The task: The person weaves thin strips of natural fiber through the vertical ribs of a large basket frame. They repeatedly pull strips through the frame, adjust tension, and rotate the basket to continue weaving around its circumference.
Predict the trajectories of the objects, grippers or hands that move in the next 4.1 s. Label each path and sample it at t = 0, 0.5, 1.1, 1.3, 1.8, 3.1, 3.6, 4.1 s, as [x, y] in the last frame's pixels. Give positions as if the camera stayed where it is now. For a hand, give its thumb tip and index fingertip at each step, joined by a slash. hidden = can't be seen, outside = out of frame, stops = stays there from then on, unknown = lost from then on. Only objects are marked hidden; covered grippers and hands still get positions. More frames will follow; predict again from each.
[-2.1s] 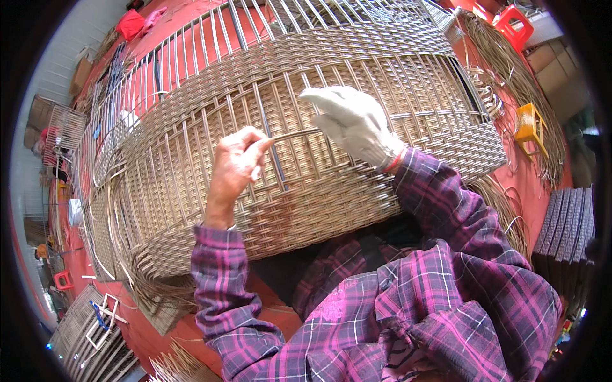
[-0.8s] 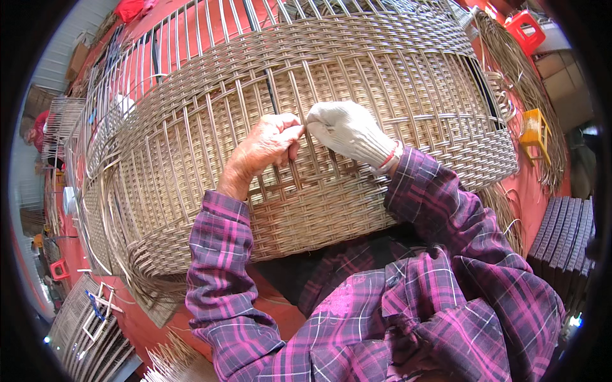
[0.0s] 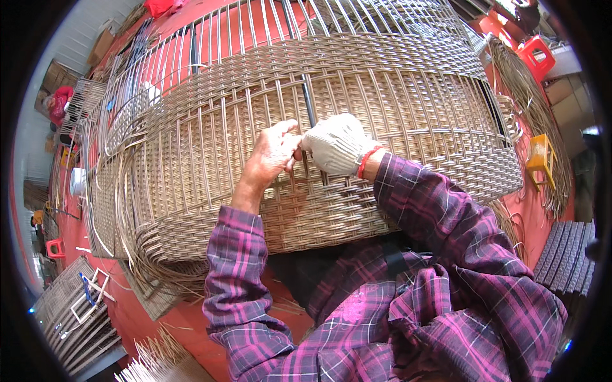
bunch of tan weaving strips: [301, 143] [265, 150] [276, 140] [271, 138] [240, 124] [224, 165] [218, 169] [165, 191]
left hand: [299, 134]/[297, 123] [244, 155]/[242, 162] [275, 141]/[279, 142] [266, 145]/[265, 151] [219, 163]/[211, 139] [220, 156]/[221, 146] [207, 172]/[205, 181] [155, 197]/[153, 196]
right hand: [315, 145]/[309, 145] [289, 147]/[277, 123] [282, 146]/[280, 150] [278, 139]/[276, 129] [248, 142]/[244, 138] [240, 167]/[240, 166] [227, 165]/[215, 138] [180, 194]/[175, 181]

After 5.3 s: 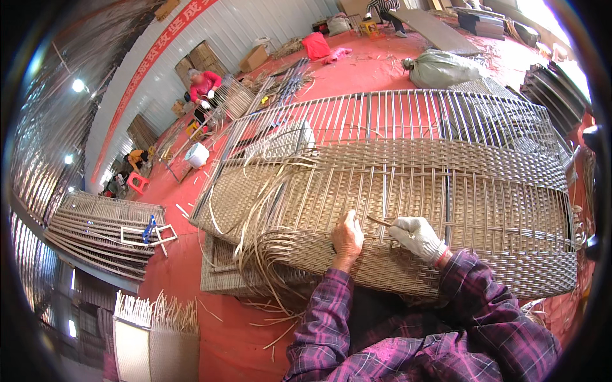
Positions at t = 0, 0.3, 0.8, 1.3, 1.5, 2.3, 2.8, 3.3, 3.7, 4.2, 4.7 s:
bunch of tan weaving strips: [381, 223] [345, 196] [362, 215] [355, 215] [353, 216] [347, 223] stops
left hand: [356, 220]/[353, 211] [358, 223]/[355, 218] [359, 212]/[355, 200] [352, 216]/[356, 215] [350, 218]/[352, 217] [301, 217]/[300, 214] [402, 249]/[408, 241] [406, 254]/[410, 246] stops
right hand: [389, 230]/[391, 233] [353, 205]/[356, 205] [367, 226]/[367, 223] [358, 220]/[356, 221] [354, 222]/[355, 221] [424, 276]/[422, 254] [424, 271]/[422, 253] [427, 267]/[424, 253] stops

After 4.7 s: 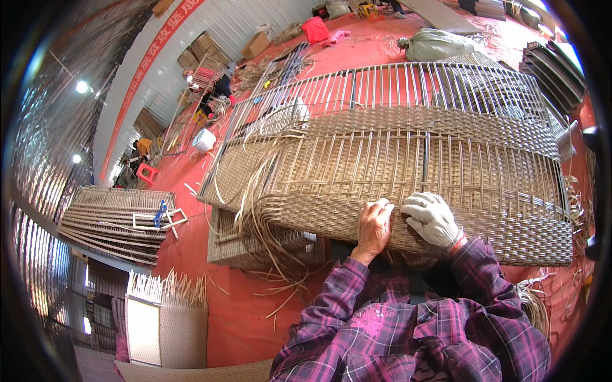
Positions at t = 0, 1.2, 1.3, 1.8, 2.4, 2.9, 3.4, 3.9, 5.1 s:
bunch of tan weaving strips: [328, 183] [328, 183] [328, 183] [328, 183] [328, 183] [328, 183] [328, 183] [316, 186] [326, 173]
left hand: [388, 212]/[391, 205] [389, 215]/[391, 205] [388, 214]/[391, 205] [390, 204]/[392, 196] [361, 223]/[356, 124] [381, 208]/[368, 91] [342, 169]/[329, 129] [301, 195]/[300, 189] [328, 179]/[333, 179]

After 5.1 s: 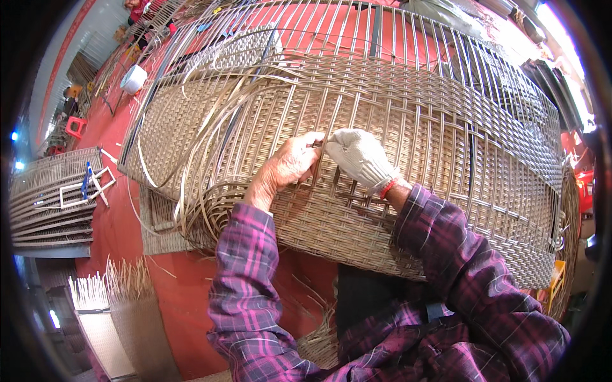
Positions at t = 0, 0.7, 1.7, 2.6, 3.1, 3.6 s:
bunch of tan weaving strips: [322, 143] [277, 142] [290, 149] [278, 145] [199, 151] hidden
left hand: [323, 151]/[327, 150] [274, 143]/[275, 129] [265, 144]/[253, 148] [286, 147]/[279, 146] [72, 155]/[78, 154] [251, 117]/[257, 104]
right hand: [328, 146]/[330, 151] [287, 145]/[283, 142] [310, 161]/[304, 140] [283, 145]/[278, 135] [398, 250]/[394, 211] [411, 233]/[411, 199]

